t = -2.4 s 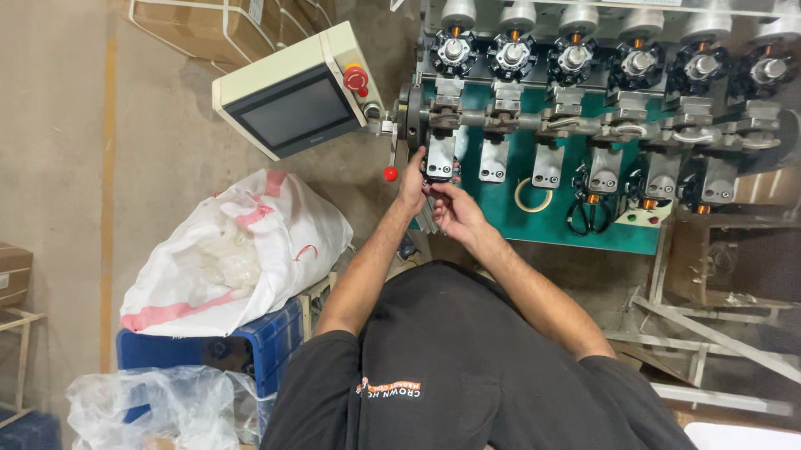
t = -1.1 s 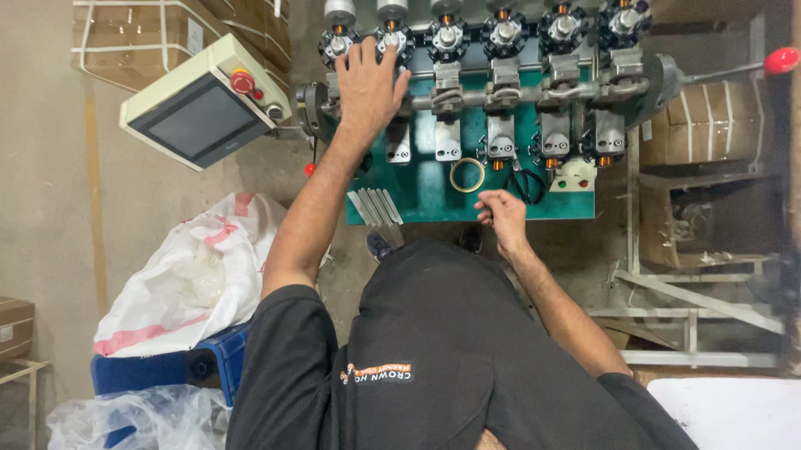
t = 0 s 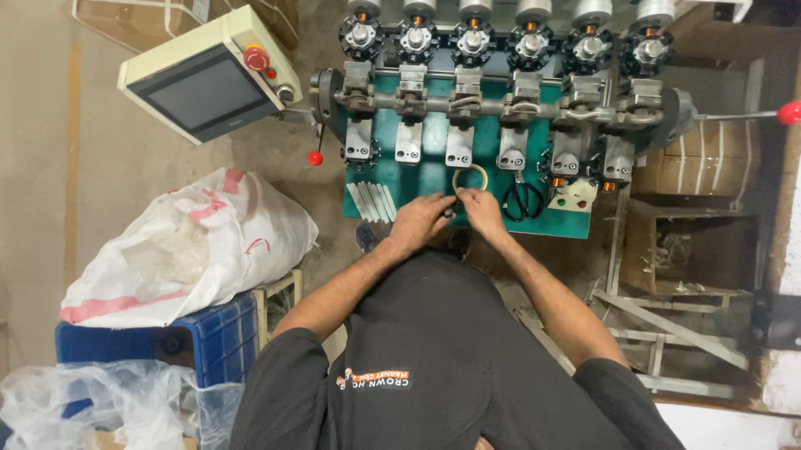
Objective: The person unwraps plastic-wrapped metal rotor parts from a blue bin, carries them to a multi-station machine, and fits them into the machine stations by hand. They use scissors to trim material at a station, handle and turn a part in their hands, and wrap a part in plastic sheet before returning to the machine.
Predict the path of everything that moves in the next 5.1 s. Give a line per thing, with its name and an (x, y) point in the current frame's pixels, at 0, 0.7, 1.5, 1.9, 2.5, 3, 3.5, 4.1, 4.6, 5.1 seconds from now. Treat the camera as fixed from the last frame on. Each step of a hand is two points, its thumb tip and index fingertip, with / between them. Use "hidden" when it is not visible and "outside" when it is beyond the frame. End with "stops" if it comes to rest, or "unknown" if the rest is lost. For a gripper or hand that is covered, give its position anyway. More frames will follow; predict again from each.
black stator with copper coil: (448, 210) (421, 202) (377, 207) (359, 230) (398, 210) (401, 223) (425, 188) stops
black stator with copper coil: (559, 169) (559, 169) (559, 169) (559, 169) (559, 169) (559, 169) (559, 169) (553, 180) (468, 207) (398, 188)
white insulation strip: hidden hidden hidden (380, 203) (405, 197) (402, 207) hidden hidden hidden hidden
left hand: (450, 218)/(455, 194) (411, 178)/(428, 187) (378, 202)/(377, 187) (363, 227)/(356, 212) (385, 199)/(404, 190) (401, 217)/(421, 201) (438, 174)/(442, 177) (561, 144)/(558, 143) (462, 217)/(467, 196) (408, 183)/(405, 174)
right hand: (457, 182)/(457, 200) (438, 194)/(434, 188) (390, 218)/(391, 229) (387, 195)/(384, 200) (422, 194)/(428, 200) (409, 213)/(416, 208) (466, 188)/(458, 191) (574, 154)/(544, 173) (474, 184)/(459, 202) (460, 221)/(455, 220)

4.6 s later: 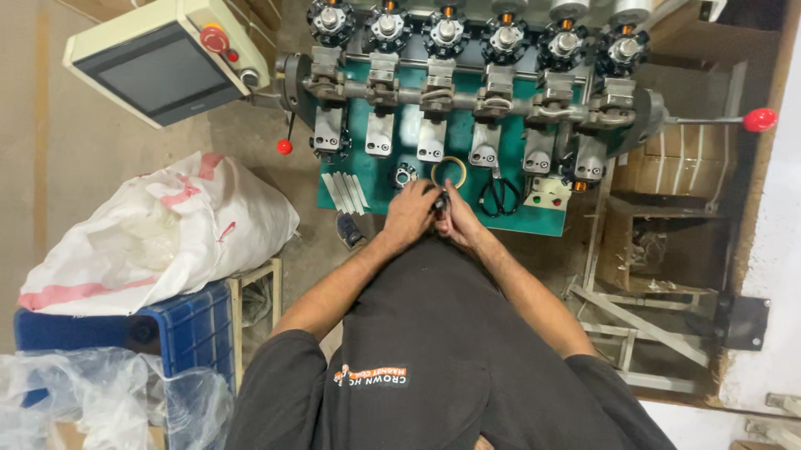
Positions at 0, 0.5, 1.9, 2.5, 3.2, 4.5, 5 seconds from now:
black stator with copper coil: (441, 201) (370, 180) (368, 181) (321, 224) (367, 196) (406, 176) (406, 176)
white insulation strip: hidden hidden hidden (351, 192) (370, 182) hidden hidden
left hand: (435, 212)/(441, 190) (380, 175)/(378, 166) (371, 177)/(368, 167) (325, 213)/(317, 204) (354, 193)/(369, 181) (420, 212)/(422, 211) (578, 141)/(580, 149)
right hand: (448, 179)/(433, 196) (432, 216)/(427, 214) (381, 213)/(376, 208) (347, 184)/(346, 190) (387, 183)/(390, 185) (512, 213)/(506, 209) (634, 160)/(586, 166)

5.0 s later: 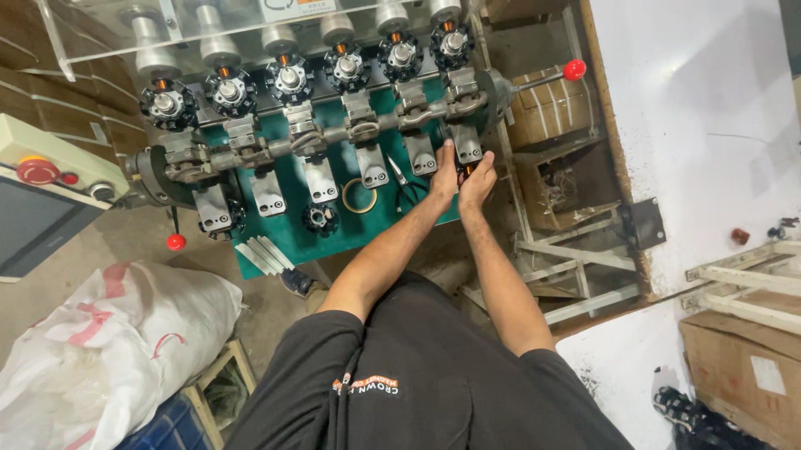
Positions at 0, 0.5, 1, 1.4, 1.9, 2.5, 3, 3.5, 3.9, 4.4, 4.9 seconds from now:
black stator with copper coil: (464, 169) (402, 234) (316, 251) (289, 255) (278, 250) (238, 265) (240, 294) (263, 268) (281, 274) (308, 230) (318, 226)
white insulation strip: hidden hidden hidden hidden hidden hidden (241, 275) (270, 248) (288, 269) hidden hidden
left hand: (449, 130)/(456, 133) (417, 244)/(415, 213) (306, 232)/(318, 233) (274, 235)/(296, 237) (268, 233)/(283, 234) (243, 255)/(246, 256) (257, 299)/(231, 276) (251, 264)/(269, 247) (284, 287)/(281, 232) (315, 223)/(308, 205) (330, 222)/(320, 203)
right hand: (499, 130)/(465, 148) (387, 215)/(397, 238) (324, 233)/(318, 230) (304, 242)/(295, 238) (283, 233)/(278, 230) (276, 269)/(280, 273) (258, 264)/(267, 270) (286, 239)/(290, 237) (299, 279)/(294, 257) (313, 229)/(321, 225) (312, 215)/(319, 228)

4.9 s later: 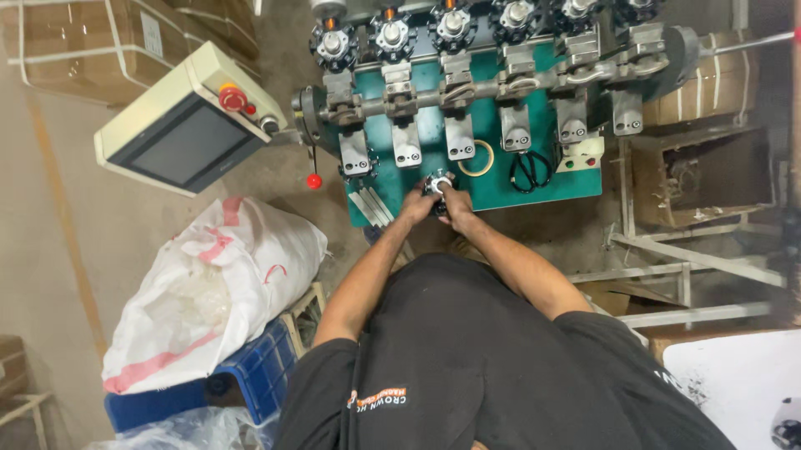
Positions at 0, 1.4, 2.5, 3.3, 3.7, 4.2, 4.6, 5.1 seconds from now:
large clear plastic sheet: (182, 431) (182, 431) (182, 431) outside outside outside stops
plastic-wrapped metal rotor: hidden hidden hidden outside outside outside outside (187, 443)
left hand: (452, 182)/(442, 161) (438, 222)/(435, 218) (320, 385)/(318, 380) outside outside outside outside outside
right hand: (433, 172)/(434, 187) (536, 208)/(523, 203) (304, 405)/(298, 416) (229, 408)/(229, 415) outside outside outside (177, 421)/(189, 440)

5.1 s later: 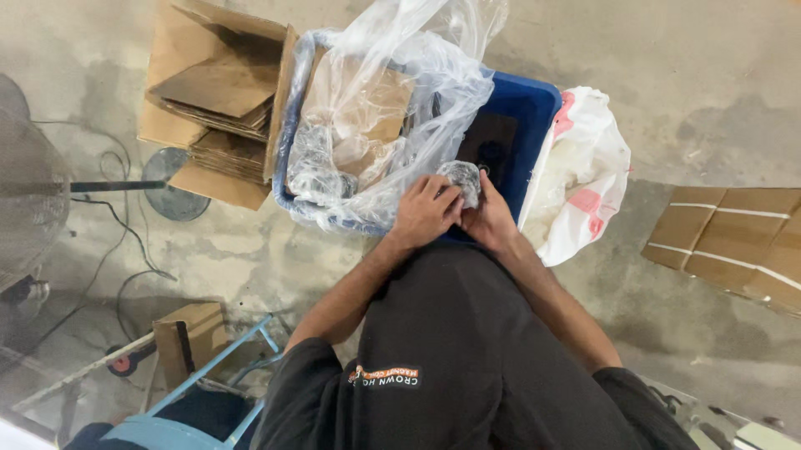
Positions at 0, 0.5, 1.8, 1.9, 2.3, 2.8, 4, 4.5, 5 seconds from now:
plastic-wrapped metal rotor: (459, 184) (463, 206) hidden hidden hidden hidden hidden hidden hidden
plastic-wrapped metal rotor: (314, 143) (314, 143) (315, 141) (317, 141) (362, 155) (421, 169) (454, 220) hidden hidden
crumpled clear plastic wrappers: hidden hidden (482, 226) (480, 223) (446, 214) (456, 209) (506, 254) (493, 220) (506, 199)
left hand: (460, 203)/(456, 190) (452, 217)/(452, 209) (335, 152)/(299, 127) (339, 154)/(303, 123) (341, 149)/(365, 141) (409, 161)/(422, 165) (450, 205)/(451, 209) (343, 189)/(337, 189) (343, 180)/(339, 180)
right hand: (482, 169)/(455, 172) (472, 191)/(453, 191) (467, 197)/(465, 194) (465, 195)/(463, 192) (421, 183)/(420, 170) (437, 164)/(441, 158) (476, 229)/(474, 225) (486, 201)/(485, 198) (501, 168)/(497, 175)

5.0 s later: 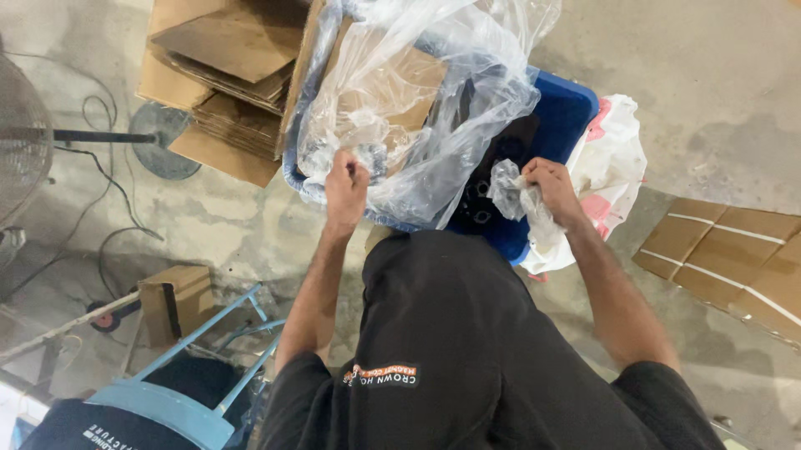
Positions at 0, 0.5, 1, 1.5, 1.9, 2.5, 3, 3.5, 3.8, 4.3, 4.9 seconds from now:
plastic-wrapped metal rotor: (364, 162) (473, 191) (475, 174) hidden hidden hidden hidden hidden hidden hidden hidden
plastic-wrapped metal rotor: (318, 159) (318, 159) (318, 159) (318, 159) (318, 159) (319, 155) (335, 150) (444, 164) (476, 179) (518, 197) (502, 223)
crumpled clear plastic wrappers: (526, 204) (516, 219) (501, 226) (507, 213) (466, 206) (480, 201) (477, 214) (467, 215) (487, 228) (536, 250) (538, 262)
left hand: (360, 165)/(356, 165) (465, 182)/(463, 187) (457, 161)/(455, 163) (484, 201)/(486, 189) (453, 194)/(451, 174) (322, 157)/(315, 156) (330, 147)/(328, 151) (427, 164)/(426, 168) (458, 172)/(456, 169) (490, 184)/(493, 181) (493, 217)/(495, 209)
right hand: (526, 171)/(520, 178) (498, 201)/(501, 201) (493, 212)/(498, 211) (494, 160)/(494, 153) (469, 181)/(464, 163) (476, 155)/(462, 182) (459, 187)/(450, 169) (461, 170)/(450, 175) (476, 191)/(471, 193) (544, 209)/(542, 213) (500, 212)/(497, 199)

